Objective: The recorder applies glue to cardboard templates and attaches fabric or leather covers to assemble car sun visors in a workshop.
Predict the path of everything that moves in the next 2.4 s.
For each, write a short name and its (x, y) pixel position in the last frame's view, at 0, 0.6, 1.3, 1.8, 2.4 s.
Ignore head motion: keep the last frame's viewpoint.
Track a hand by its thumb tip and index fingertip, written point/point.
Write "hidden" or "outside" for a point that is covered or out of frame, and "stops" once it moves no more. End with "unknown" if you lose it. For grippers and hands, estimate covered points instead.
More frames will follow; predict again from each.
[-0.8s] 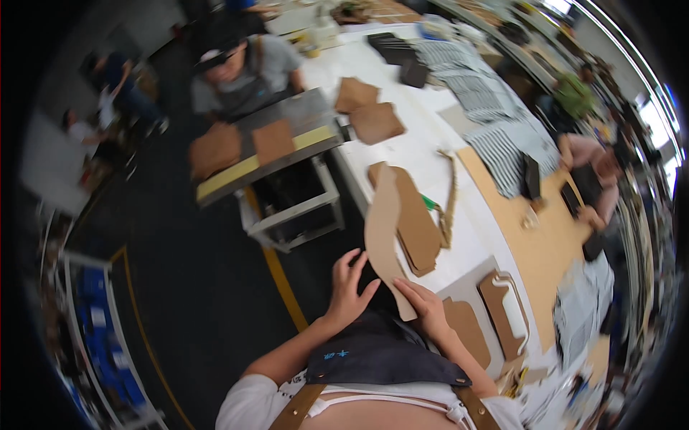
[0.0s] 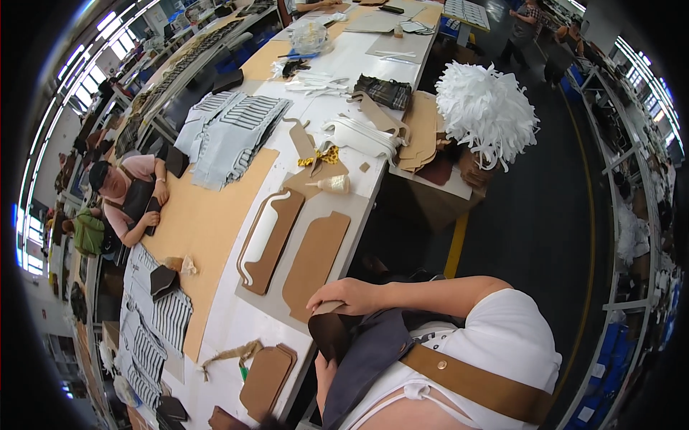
long brown leather piece with beige back: (329, 331) (301, 258) (295, 258) (302, 253) (299, 237)
left hand: (332, 355)/(330, 344) (310, 279)/(313, 283) (306, 281)/(308, 284) (313, 275)/(315, 280) (311, 253)/(311, 255)
right hand: (328, 315)/(312, 306) (433, 153)/(436, 161) (422, 148)/(429, 154) (429, 146)/(430, 150) (440, 151)/(435, 145)

